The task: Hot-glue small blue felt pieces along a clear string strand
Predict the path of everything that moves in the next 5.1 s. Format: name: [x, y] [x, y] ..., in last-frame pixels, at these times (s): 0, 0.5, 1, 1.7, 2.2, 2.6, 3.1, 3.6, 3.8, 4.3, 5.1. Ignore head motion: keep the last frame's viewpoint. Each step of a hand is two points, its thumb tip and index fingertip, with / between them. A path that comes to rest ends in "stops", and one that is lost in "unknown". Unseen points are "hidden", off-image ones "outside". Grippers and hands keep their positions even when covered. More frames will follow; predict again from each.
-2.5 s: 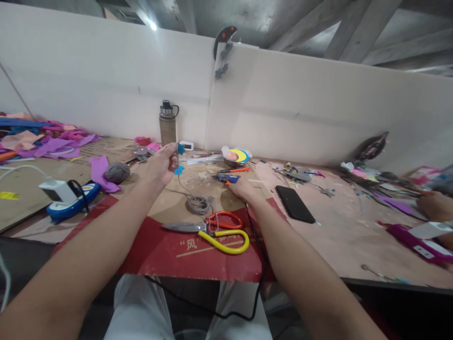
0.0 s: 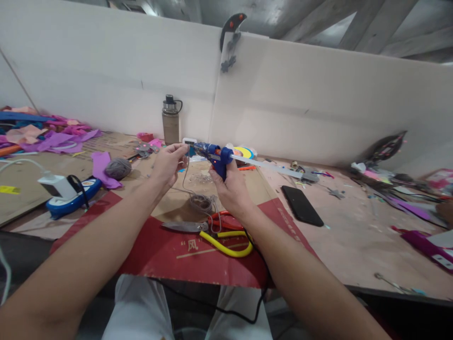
blue hot glue gun: [217, 155] [216, 155] [217, 155] [239, 154] [238, 168] [231, 174] [245, 180] stops
small blue felt star on string: [190, 151] [190, 150] [190, 150] [193, 151] [199, 158] [198, 157] [204, 163] [207, 163] stops
left hand: [191, 145]/[187, 148] [191, 146]/[187, 149] [191, 145]/[187, 149] [192, 148]/[190, 151] [198, 156]/[198, 158] [199, 155]/[197, 157] [200, 161]/[203, 160] [205, 162]/[205, 162] [208, 162]/[207, 160] [207, 165]/[208, 164] [209, 162]/[206, 164]
right hand: [212, 170]/[212, 155] [212, 170]/[211, 155] [212, 170]/[212, 154] [230, 161]/[232, 161] [234, 171]/[232, 180] [233, 176]/[235, 182] [206, 166]/[214, 161] [212, 162]/[213, 165] stops

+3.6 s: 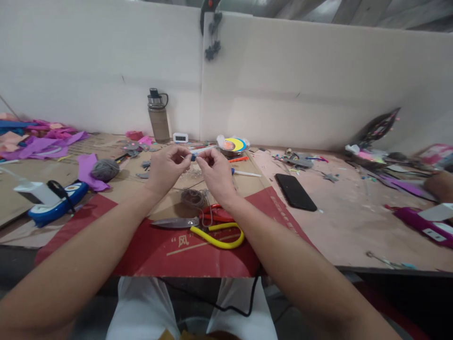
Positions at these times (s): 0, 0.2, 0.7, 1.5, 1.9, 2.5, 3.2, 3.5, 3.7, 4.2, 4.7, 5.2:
left hand: [191, 157]/[191, 156] [193, 157]/[193, 155] [193, 160]/[195, 158] [195, 156]/[192, 159] [196, 157]/[193, 159] [197, 155]/[198, 158] [200, 162]/[198, 165] [198, 158]/[195, 161] [197, 158]/[194, 160] [198, 158]/[194, 160] [200, 159]/[196, 162] [192, 156]/[189, 158]

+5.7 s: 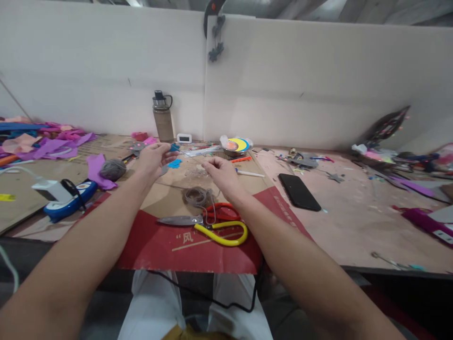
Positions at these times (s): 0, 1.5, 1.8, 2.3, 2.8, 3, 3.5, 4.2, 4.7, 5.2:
small blue felt star on string: [174, 148] [167, 147] [168, 148] [168, 148] [169, 146] [169, 146] [170, 148] [172, 149] [193, 155] [188, 153]
left hand: [172, 146]/[169, 146] [163, 146]/[159, 146] [164, 147]/[159, 147] [165, 147]/[159, 148] [165, 146]/[159, 147] [165, 146]/[160, 147] [166, 147]/[161, 148] [169, 148]/[163, 149] [189, 152]/[188, 153] [184, 152]/[180, 153]
right hand: [203, 162]/[204, 169] [200, 169]/[200, 170] [197, 170]/[197, 171] [197, 171]/[195, 169] [200, 170]/[198, 167] [200, 170]/[198, 168] [199, 172]/[196, 169] [198, 173]/[196, 170] [189, 168]/[191, 163] unknown

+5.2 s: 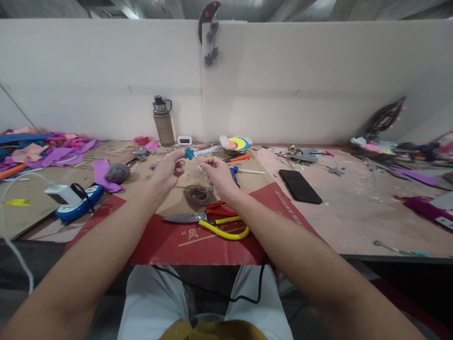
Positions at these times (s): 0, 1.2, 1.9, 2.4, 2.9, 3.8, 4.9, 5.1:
blue hot glue gun: [233, 171] [233, 171] [233, 171] [223, 167] [220, 161] [211, 142] [207, 147] [207, 148]
small blue felt star on string: [189, 153] [193, 155] [190, 151] [187, 149] [188, 149] [182, 145] stops
left hand: [186, 153]/[182, 153] [189, 152]/[189, 153] [187, 150]/[185, 150] [185, 148]/[183, 148] [186, 149]/[184, 149] [181, 146]/[177, 146] stops

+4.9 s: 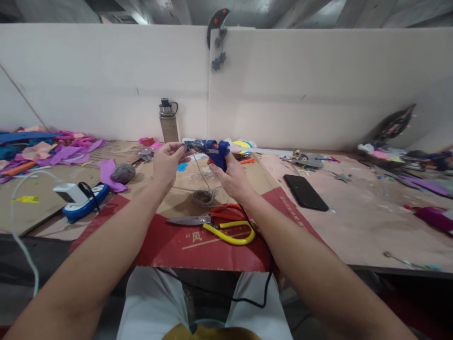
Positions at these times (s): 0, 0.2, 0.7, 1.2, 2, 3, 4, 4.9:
blue hot glue gun: [214, 150] [214, 151] [208, 155] [205, 156] stops

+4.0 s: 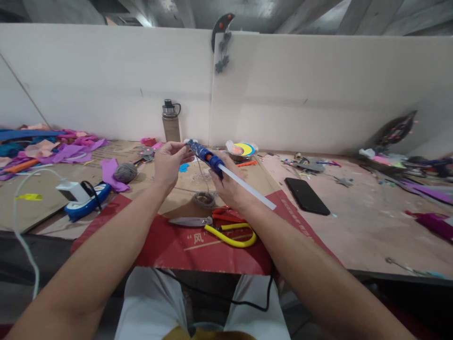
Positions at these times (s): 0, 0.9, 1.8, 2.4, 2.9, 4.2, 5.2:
blue hot glue gun: [208, 158] [208, 157] [226, 176] [241, 177] hidden hidden hidden
small blue felt star on string: [189, 147] [189, 147] [197, 150] [206, 156] [209, 157] [209, 160] [208, 163]
left hand: [190, 145]/[186, 146] [190, 145]/[186, 146] [195, 153]/[195, 154] [205, 157]/[203, 157] [209, 156]/[209, 157] [211, 159]/[209, 161] [206, 164]/[207, 164]
right hand: [210, 169]/[206, 150] [210, 170]/[205, 150] [229, 168]/[233, 172] [208, 159]/[212, 157] [212, 156]/[212, 159] [211, 157]/[212, 161] [212, 161]/[212, 163]

